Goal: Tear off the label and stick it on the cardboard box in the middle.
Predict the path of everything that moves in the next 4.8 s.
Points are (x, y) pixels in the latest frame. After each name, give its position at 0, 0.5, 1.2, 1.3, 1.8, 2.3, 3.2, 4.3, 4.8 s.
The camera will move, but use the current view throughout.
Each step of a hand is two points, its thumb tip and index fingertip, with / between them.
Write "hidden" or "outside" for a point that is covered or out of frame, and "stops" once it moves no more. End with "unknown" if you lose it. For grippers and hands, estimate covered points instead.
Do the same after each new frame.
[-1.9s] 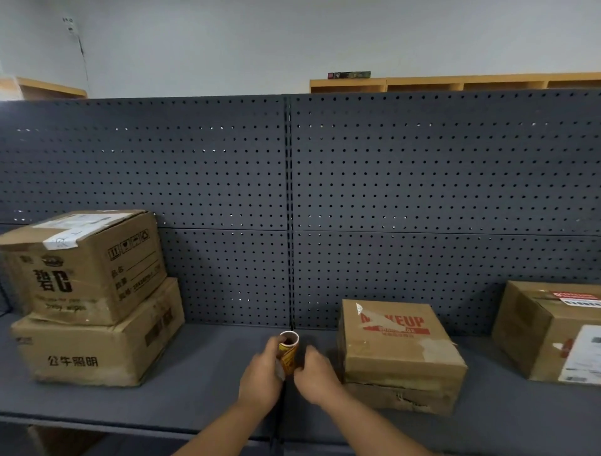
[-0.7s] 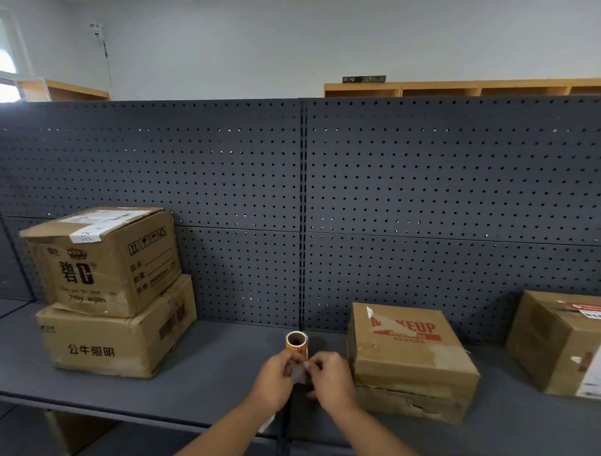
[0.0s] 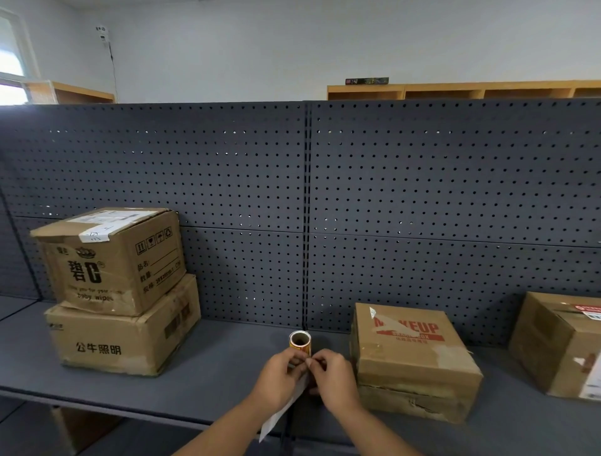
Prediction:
yellow-red fragile sticker: hidden hidden (314, 358) (314, 358) (308, 359) (297, 351) (337, 335) (455, 352) (454, 354)
left hand: (301, 366)/(305, 362) (293, 366)/(302, 365) (278, 369)/(292, 362) (279, 369)/(292, 363) (295, 352)/(300, 357) (287, 346)/(291, 348) (325, 331)/(327, 335) (444, 341)/(438, 341) (445, 347)/(441, 349)
right hand: (309, 361)/(307, 367) (316, 369)/(312, 376) (326, 375)/(326, 383) (326, 374)/(325, 382) (311, 365)/(312, 374) (310, 355)/(304, 354) (346, 338)/(350, 341) (468, 356)/(473, 358) (468, 358)/(471, 360)

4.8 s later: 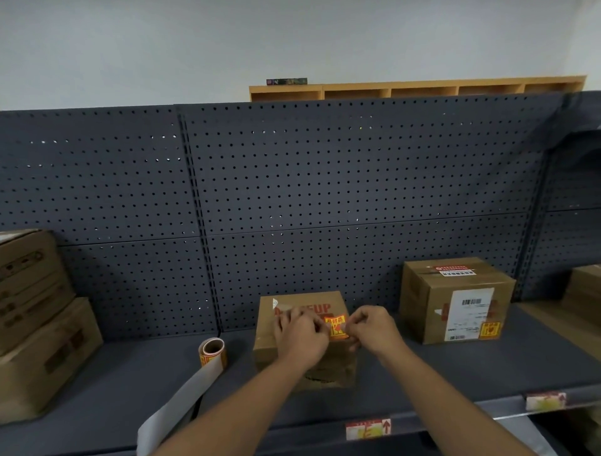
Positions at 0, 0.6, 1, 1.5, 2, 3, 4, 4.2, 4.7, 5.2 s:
yellow-red fragile sticker: (336, 326) (337, 327) (336, 331) (335, 330) (336, 331) (333, 329) (336, 329) (336, 329) (335, 330) (335, 340)
cardboard box with red MAKEUP print: (305, 339) (305, 339) (305, 339) (305, 339) (305, 339) (305, 339) (305, 339) (305, 339) (304, 339) (301, 324)
left hand: (329, 321)/(326, 325) (328, 326)/(318, 317) (325, 323)/(314, 302) (327, 316)/(320, 313) (322, 318)/(318, 310) (326, 325)/(316, 304) (313, 310)/(309, 299) (286, 308)/(280, 295) (278, 316)/(262, 321) (277, 321)/(267, 309)
right hand: (346, 327)/(349, 329) (335, 328)/(347, 328) (342, 330)/(356, 325) (336, 317)/(350, 328) (344, 315)/(347, 331) (341, 321)/(339, 334) (351, 309)/(354, 331) (351, 303)/(354, 328) (339, 309)/(340, 314) (342, 315)/(338, 307)

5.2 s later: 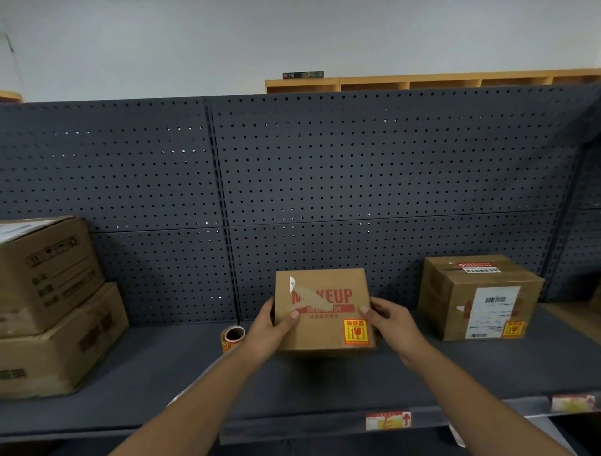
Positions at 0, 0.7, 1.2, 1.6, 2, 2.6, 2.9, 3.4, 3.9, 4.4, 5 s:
yellow-red fragile sticker: (356, 332) (352, 367) (351, 367) (351, 367) (359, 369) (452, 365) (528, 376) (584, 374) (578, 375) (572, 378) (572, 378)
cardboard box with red MAKEUP print: (323, 315) (321, 331) (321, 330) (321, 329) (327, 331) (415, 321) (482, 333) (530, 339) stops
left hand: (299, 311)/(288, 299) (300, 360)/(275, 314) (274, 290)/(262, 280) (280, 295)/(286, 288) (288, 296)/(296, 285) (371, 279)/(381, 273) (429, 288)/(440, 283) (483, 305)/(479, 292) (491, 299)/(484, 294) (482, 298)/(477, 274) (372, 300)/(364, 278)
right hand: (364, 308)/(359, 300) (367, 354)/(365, 328) (371, 295)/(371, 293) (357, 292)/(353, 298) (368, 295)/(360, 303) (459, 287)/(464, 287) (531, 292)/(527, 294) (577, 298)/(574, 296) (578, 299)/(570, 301) (538, 307)/(534, 282) (430, 303)/(431, 279)

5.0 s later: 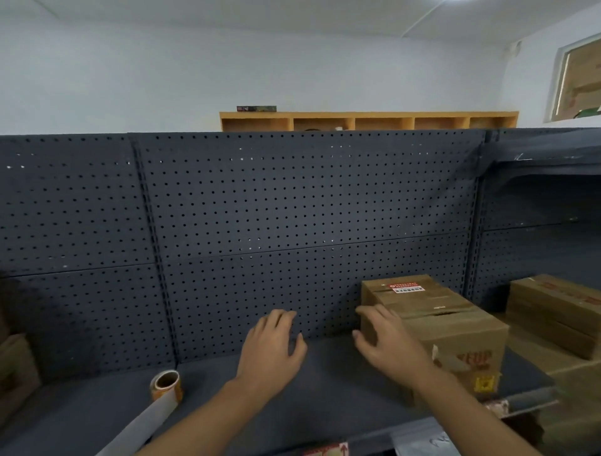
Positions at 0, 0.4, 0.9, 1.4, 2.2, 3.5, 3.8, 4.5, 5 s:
baby wipes cardboard box: outside outside outside outside outside outside (53, 330) (220, 320) (262, 339)
left hand: (300, 330)/(294, 307) (201, 342)/(198, 319) (40, 377)/(39, 353) outside outside outside outside (133, 290)/(125, 279) (210, 312)/(192, 303)
right hand: (354, 327)/(355, 303) (276, 333)/(280, 311) (151, 343)/(157, 323) (1, 353)/(12, 339) outside outside outside/(10, 281) (230, 277)/(219, 286) (285, 304)/(277, 309)

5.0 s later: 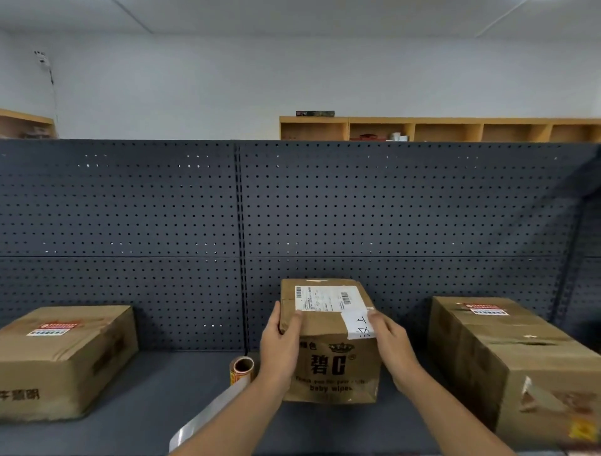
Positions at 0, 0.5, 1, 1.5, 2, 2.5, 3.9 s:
baby wipes cardboard box: (330, 341) (341, 354) (340, 354) (337, 349) (338, 351) (342, 337) (335, 353)
left hand: (300, 309)/(281, 299) (313, 321)/(290, 313) (308, 331)/(302, 324) (325, 362)/(301, 327) (323, 368)/(308, 337) (316, 326)/(301, 319) (282, 314)/(281, 311)
right hand: (370, 311)/(361, 314) (378, 321)/(368, 320) (375, 339)/(375, 328) (366, 354)/(368, 338) (369, 370)/(371, 350) (380, 327)/(374, 328) (377, 314)/(375, 307)

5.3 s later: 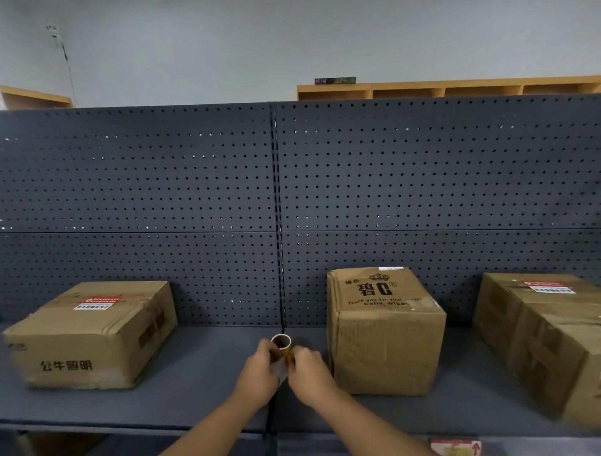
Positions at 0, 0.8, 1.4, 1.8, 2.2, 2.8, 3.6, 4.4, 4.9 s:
yellow-red fragile sticker: hidden hidden hidden hidden hidden (303, 357) (289, 319) (336, 293) (412, 285)
left hand: (271, 370)/(276, 359) (284, 366)/(285, 361) (280, 361)/(282, 358) (282, 356)/(281, 357) (265, 365)/(275, 366) (271, 359)/(273, 355) (282, 322)/(285, 323) (328, 292)/(330, 291) (401, 281)/(399, 287)
right hand: (293, 360)/(292, 362) (290, 359)/(285, 364) (289, 360)/(285, 367) (291, 360)/(290, 367) (303, 366)/(299, 372) (317, 363)/(314, 370) (301, 327)/(296, 329) (347, 290)/(344, 294) (423, 281)/(421, 288)

